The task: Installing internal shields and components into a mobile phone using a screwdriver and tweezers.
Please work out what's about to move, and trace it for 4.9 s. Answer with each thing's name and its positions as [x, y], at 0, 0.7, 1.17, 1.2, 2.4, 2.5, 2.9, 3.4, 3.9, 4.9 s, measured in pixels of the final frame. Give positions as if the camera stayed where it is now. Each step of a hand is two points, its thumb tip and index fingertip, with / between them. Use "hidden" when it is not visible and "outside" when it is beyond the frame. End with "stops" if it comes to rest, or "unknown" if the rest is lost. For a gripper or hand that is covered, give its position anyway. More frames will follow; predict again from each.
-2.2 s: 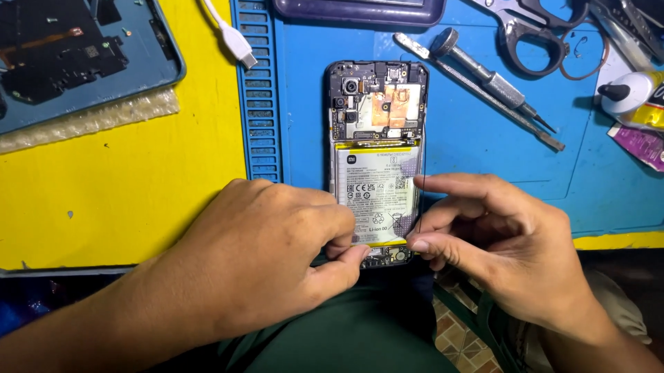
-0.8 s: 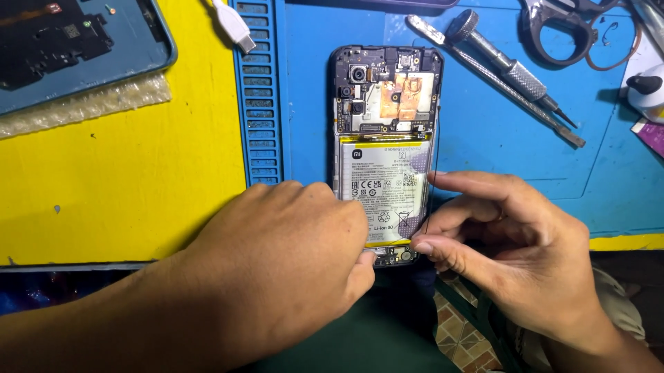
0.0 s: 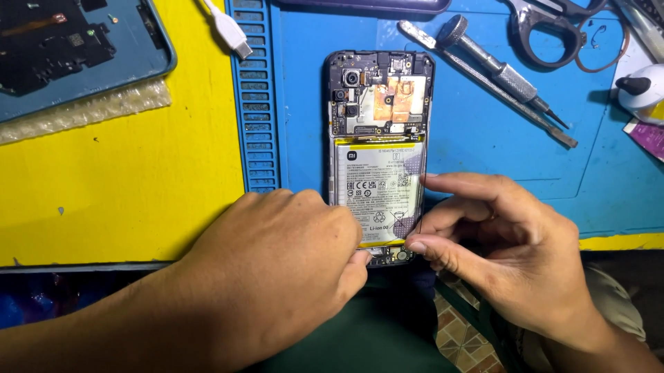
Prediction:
left hand: [366, 255]/[322, 271] [360, 253]/[317, 273] [370, 255]/[326, 267] [370, 257]/[326, 268] [366, 277]/[377, 262] [368, 272]/[369, 265] [364, 270]/[378, 259] [359, 279]/[379, 257] [361, 278]/[384, 256] [369, 276]/[389, 259]
right hand: [417, 250]/[428, 179] [414, 255]/[431, 181] [416, 261]/[436, 186] [416, 261]/[437, 187] [408, 270]/[439, 189] [411, 270]/[441, 188] [413, 257]/[450, 190] [434, 254]/[444, 239] [431, 272]/[422, 246] [447, 229]/[430, 195]

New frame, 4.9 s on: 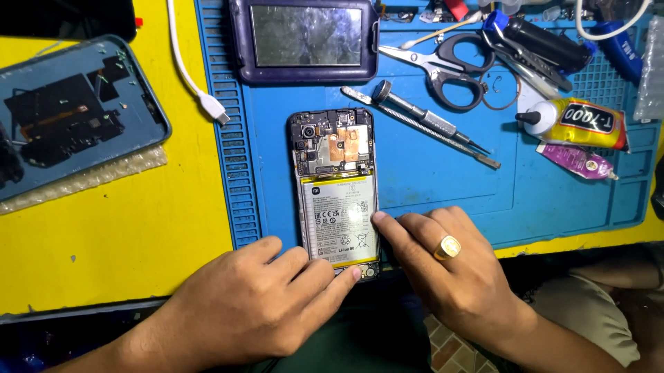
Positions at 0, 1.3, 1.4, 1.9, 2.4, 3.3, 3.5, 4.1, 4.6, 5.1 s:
opened smartphone with exposed battery: [335, 194] [339, 187] [340, 187] [336, 186] [336, 187] [370, 227] [426, 178] [415, 57] [404, 107] [401, 113]
left hand: [337, 288]/[354, 272] [337, 276]/[322, 273] [344, 277]/[324, 280] [357, 265]/[330, 275] [355, 261]/[365, 258] [381, 242]/[399, 218] [407, 230]/[426, 147] [374, 2]/outside [355, 64]/outside [344, 67]/outside
right hand: [398, 242]/[380, 215] [382, 288]/[385, 269] [381, 287]/[385, 268] [384, 284]/[387, 264] [391, 278]/[386, 258] [549, 258]/[519, 180] [659, 227]/[520, 110] [432, 23]/outside [411, 96]/[419, 22] [402, 107]/[406, 39]

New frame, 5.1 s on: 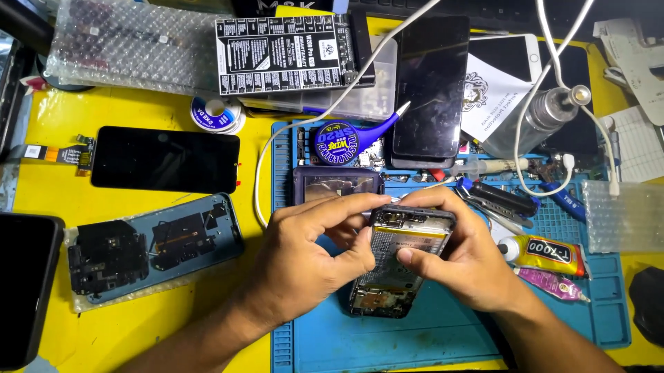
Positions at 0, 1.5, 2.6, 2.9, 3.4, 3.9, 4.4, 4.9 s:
opened smartphone with exposed battery: [400, 261] [401, 264] [404, 270] [406, 272] [407, 272] [412, 271] [416, 272] [420, 273]
left hand: [366, 237]/[387, 199] [377, 239]/[393, 214] [383, 248]/[394, 222] [387, 251]/[397, 222] [396, 252]/[397, 222] [406, 256]/[404, 228] [417, 263]/[414, 236] [420, 270]/[421, 242]
right hand: [403, 252]/[405, 210] [403, 260]/[405, 217] [403, 266]/[407, 218] [403, 268]/[408, 220] [403, 270]/[412, 225] [423, 256]/[417, 241] [427, 254]/[426, 245] [430, 258]/[433, 251]

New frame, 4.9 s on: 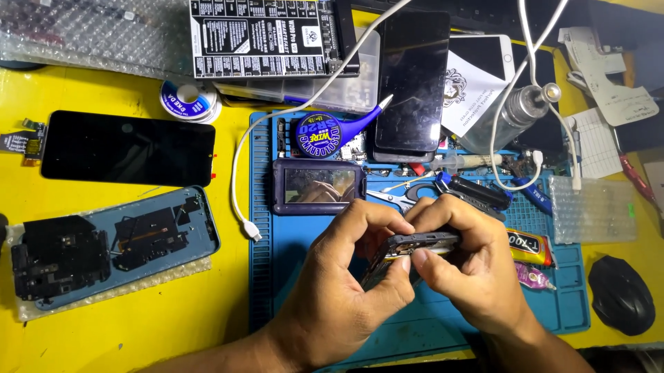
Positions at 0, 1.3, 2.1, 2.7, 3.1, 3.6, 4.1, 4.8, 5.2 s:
opened smartphone with exposed battery: [405, 267] [412, 273] [408, 273] [401, 274] [395, 274] [393, 275] [393, 279] stops
left hand: [405, 264]/[406, 236] [393, 258]/[411, 234] [389, 251]/[414, 225] [377, 249]/[401, 215] [375, 252]/[398, 217] [393, 251]/[396, 228] [392, 256]/[397, 235] stops
right hand: [414, 252]/[416, 245] [418, 255]/[422, 253] [418, 249]/[424, 247] [416, 247]/[420, 245] [421, 245]/[408, 239] [413, 245]/[404, 239] [408, 251]/[401, 242] stops

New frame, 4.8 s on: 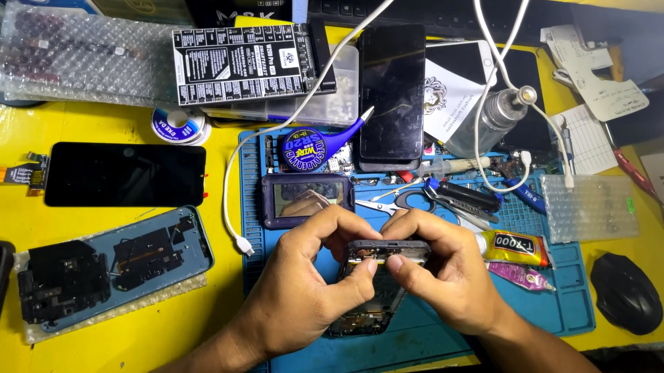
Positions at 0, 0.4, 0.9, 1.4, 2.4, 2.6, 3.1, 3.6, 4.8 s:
right hand: [389, 259]/[385, 250] [390, 259]/[385, 251] [391, 260]/[386, 254] [388, 264]/[393, 258] [392, 264]/[397, 261] [391, 261]/[392, 256] [387, 261]/[390, 255] stops

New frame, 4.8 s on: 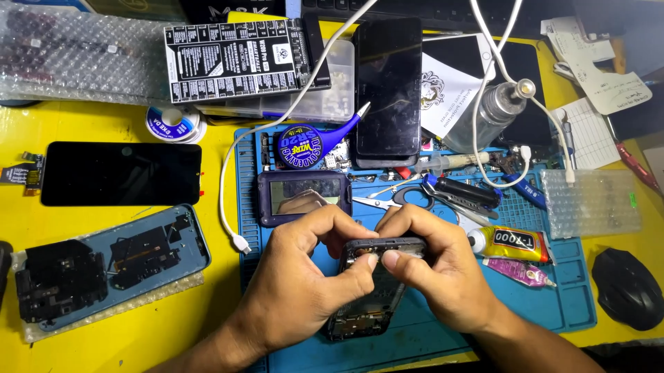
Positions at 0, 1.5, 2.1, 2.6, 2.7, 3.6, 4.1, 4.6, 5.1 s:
opened smartphone with exposed battery: [373, 287] [396, 329] [332, 335] [315, 342] [315, 342] [315, 333] [311, 332] [316, 327] [320, 325]
small black plastic speaker cover: [144, 262] [145, 252] [145, 249] [296, 346] outside outside outside outside outside
left hand: [369, 263]/[371, 249] [140, 282]/[135, 254] [132, 272]/[129, 251] [266, 364]/[269, 343] outside/[317, 371] outside outside outside outside
right hand: [388, 254]/[383, 252] outside/[474, 335] outside/[374, 370] outside outside outside outside outside outside

